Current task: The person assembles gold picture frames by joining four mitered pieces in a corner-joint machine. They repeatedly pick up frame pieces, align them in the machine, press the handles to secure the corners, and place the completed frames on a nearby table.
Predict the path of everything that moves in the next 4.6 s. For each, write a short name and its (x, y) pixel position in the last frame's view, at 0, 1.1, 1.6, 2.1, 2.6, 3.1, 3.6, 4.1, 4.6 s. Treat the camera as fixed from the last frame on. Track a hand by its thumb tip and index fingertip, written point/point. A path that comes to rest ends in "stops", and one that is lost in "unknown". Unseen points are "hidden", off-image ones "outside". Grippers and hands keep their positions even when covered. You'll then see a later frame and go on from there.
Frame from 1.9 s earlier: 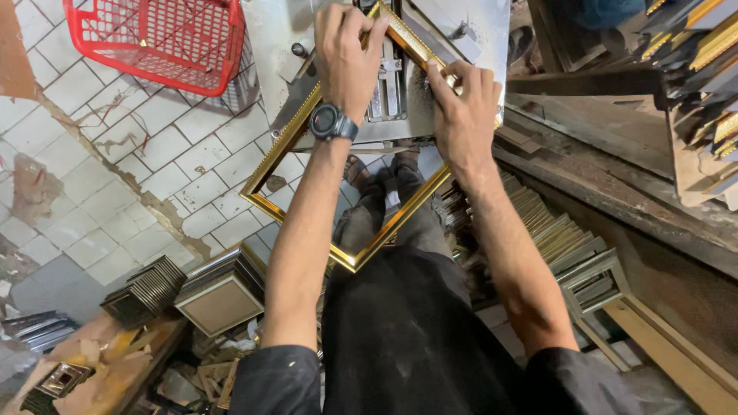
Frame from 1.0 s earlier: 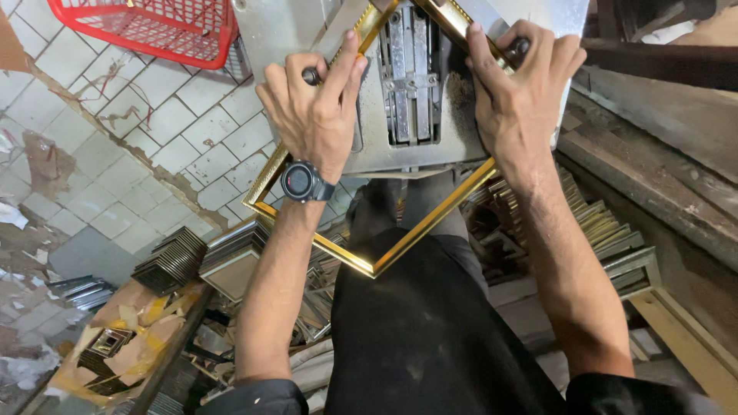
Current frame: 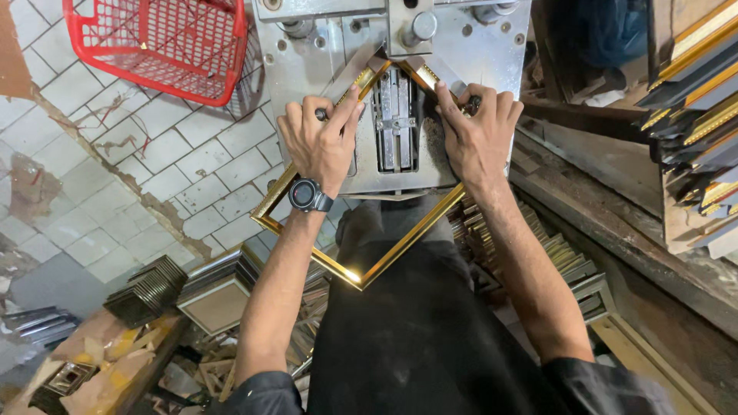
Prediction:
gold picture frame: (381, 168) outside hidden hidden hidden hidden hidden hidden hidden
bunch of long gold and black frame strips: hidden outside outside outside outside outside outside (717, 95) (717, 95)
short gold frame strip: hidden hidden hidden outside outside outside outside outside (536, 69)
left hand: (358, 112)/(357, 92) (385, 141)/(293, 131) outside outside outside outside outside outside (549, 90)/(576, 53)
right hand: (443, 113)/(439, 87) (653, 155)/(657, 144) unknown

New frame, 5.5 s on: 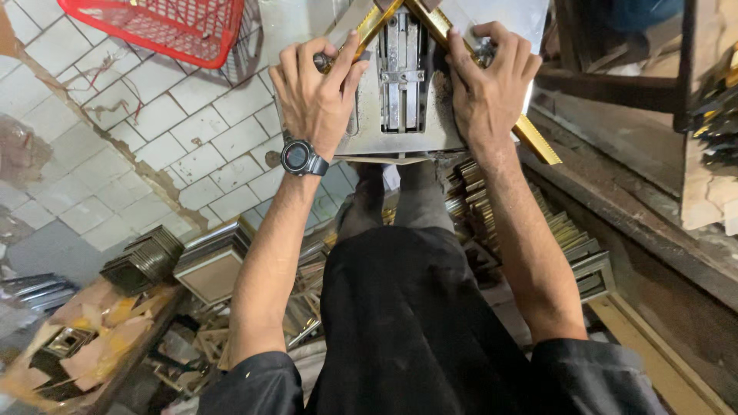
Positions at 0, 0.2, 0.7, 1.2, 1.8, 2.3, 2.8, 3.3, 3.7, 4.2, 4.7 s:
short gold frame strip: (355, 46) (348, 55) (356, 40) (372, 51) (367, 45) (384, 124) outside stops
long gold frame strip: (484, 83) (494, 83) (496, 83) (500, 104) (504, 92) (513, 177) outside stops
short gold frame strip: hidden hidden hidden hidden hidden hidden outside outside outside (364, 136) (360, 57)
long gold frame strip: hidden hidden hidden hidden hidden hidden hidden outside outside (515, 169) (491, 100)
left hand: (360, 65)/(354, 35) (363, 56)/(360, 30) (371, 51)/(366, 27) (372, 73)/(376, 49) (372, 60)/(375, 35) (375, 180)/(369, 157) (689, 76)/(724, 39) outside outside (347, 140)/(348, 115) (367, 79)/(361, 52)
right hand: (455, 59)/(457, 35) (462, 55)/(460, 26) (462, 54)/(461, 34) (464, 66)/(467, 41) (465, 55)/(464, 27) (548, 213)/(545, 192) outside outside outside (484, 161)/(493, 137) (461, 69)/(458, 45)

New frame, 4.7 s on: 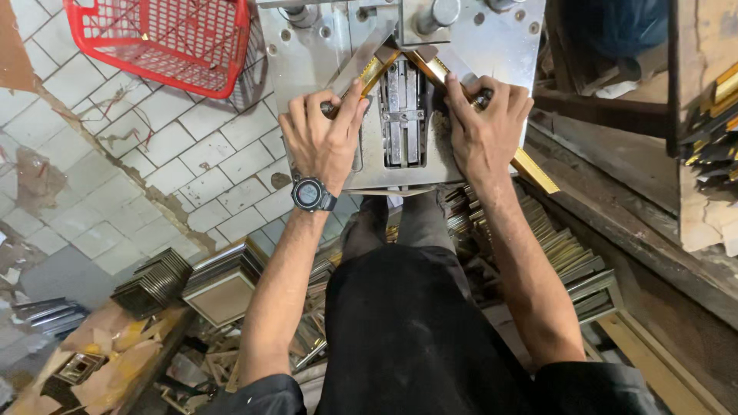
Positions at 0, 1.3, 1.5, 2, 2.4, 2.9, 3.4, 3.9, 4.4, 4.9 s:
short gold frame strip: outside outside outside outside outside outside outside (502, 101) hidden hidden
long gold frame strip: outside outside outside outside outside outside (610, 276) (466, 258) hidden hidden
short gold frame strip: (355, 90) (370, 91) (372, 104) (380, 133) (339, 257) (397, 264) (355, 390) (284, 341) hidden hidden
long gold frame strip: (484, 124) (492, 125) (493, 134) (481, 125) (415, 191) (461, 196) (505, 335) (311, 172) hidden hidden
left hand: (363, 107)/(358, 82) (373, 101)/(375, 78) (375, 103)/(378, 79) (371, 136)/(367, 117) (388, 181)/(389, 171) (440, 180)/(431, 169) (468, 299)/(450, 286) (305, 207)/(289, 184) (334, 130)/(338, 99) (368, 91)/(362, 66)
right hand: (454, 95)/(450, 73) (464, 98)/(457, 70) (467, 102)/(458, 75) (501, 166)/(534, 126) (728, 156)/outside outside (549, 275)/(563, 258) (532, 183)/(533, 154) (472, 86)/(475, 63) (473, 82)/(466, 59)

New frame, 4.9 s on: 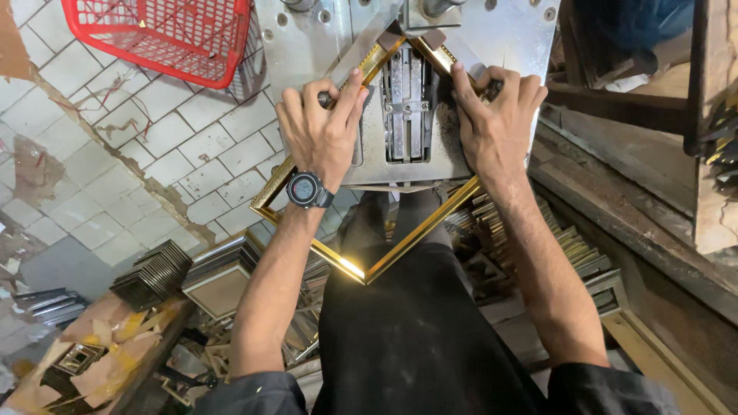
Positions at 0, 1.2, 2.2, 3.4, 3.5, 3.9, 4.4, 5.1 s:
gold picture frame: (386, 157) (382, 164) (331, 219) (397, 175) (396, 179) (394, 177) (399, 177) (400, 183)
left hand: (363, 95)/(357, 70) (371, 88)/(371, 66) (236, 265)/(243, 257) (373, 117)/(370, 96) (375, 116)/(371, 94) (377, 106)/(367, 84) (384, 109)/(382, 91) (385, 112)/(381, 91)
right hand: (467, 92)/(460, 68) (460, 95)/(456, 65) (378, 187)/(387, 164) (472, 118)/(474, 99) (470, 115)/(470, 94) (471, 111)/(470, 90) (473, 117)/(472, 92) (469, 123)/(466, 97)

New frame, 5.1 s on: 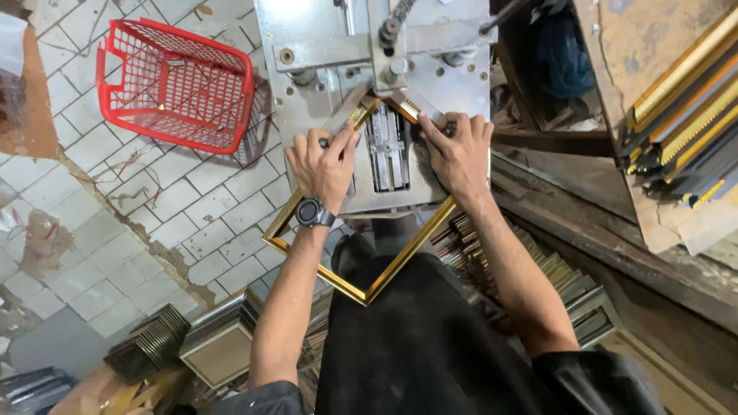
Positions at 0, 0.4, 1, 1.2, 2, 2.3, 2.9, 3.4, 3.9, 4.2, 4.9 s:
gold picture frame: (374, 198) (367, 214) outside hidden hidden hidden hidden hidden hidden hidden hidden
short gold frame strip: hidden outside outside outside outside outside (585, 78) (495, 120) (414, 166) (412, 179) (385, 206)
long gold frame strip: hidden hidden hidden hidden hidden hidden outside outside outside outside (650, 66)
left hand: (354, 139)/(349, 121) (303, 200)/(284, 208) (398, 146)/(377, 129) (419, 136)/(403, 121) (399, 146)/(385, 136) (382, 162)/(369, 150) (549, 96)/(569, 55) (486, 143)/(469, 115) (415, 180)/(388, 162) (414, 192)/(389, 170) (390, 223)/(371, 208)
right hand: (427, 142)/(420, 121) (429, 206)/(431, 179) outside outside unknown

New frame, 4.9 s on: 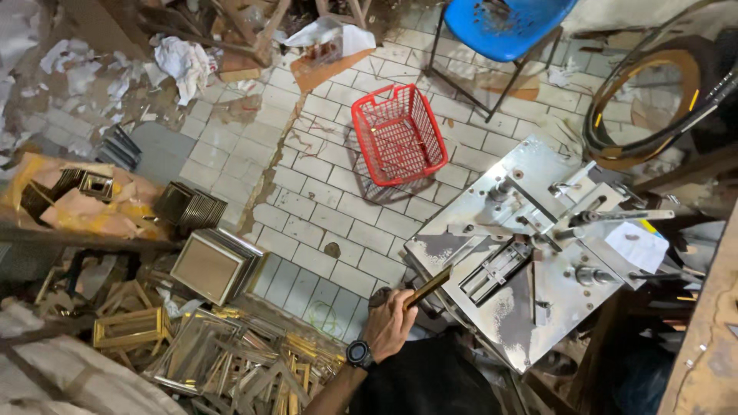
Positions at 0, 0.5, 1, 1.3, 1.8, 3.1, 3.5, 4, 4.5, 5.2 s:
short gold frame strip: (423, 290) (452, 254) (487, 248) (485, 244) (483, 241) (478, 250) (462, 275) outside outside hidden
long gold frame strip: (633, 337) (552, 343) (556, 317) (554, 308) (551, 306) (554, 315) (540, 345) outside outside outside
short gold frame strip: outside outside outside outside outside outside outside outside outside (515, 267)
long gold frame strip: hidden hidden hidden hidden hidden hidden hidden outside outside (569, 355)
left hand: (415, 307)/(410, 288) (435, 275)/(445, 258) (485, 258)/(494, 245) (484, 254)/(494, 241) (487, 248)/(493, 233) (480, 257)/(488, 247) (462, 292)/(465, 280) (636, 358)/(651, 351) (734, 299)/outside (482, 269)/(497, 258)
right hand: (708, 340)/(729, 346) (544, 354)/(550, 334) (531, 301)/(539, 291) (529, 292)/(534, 275) (531, 287)/(535, 271) (522, 296)/(527, 275) (527, 396)/(540, 367) outside outside (556, 370)/(565, 351)

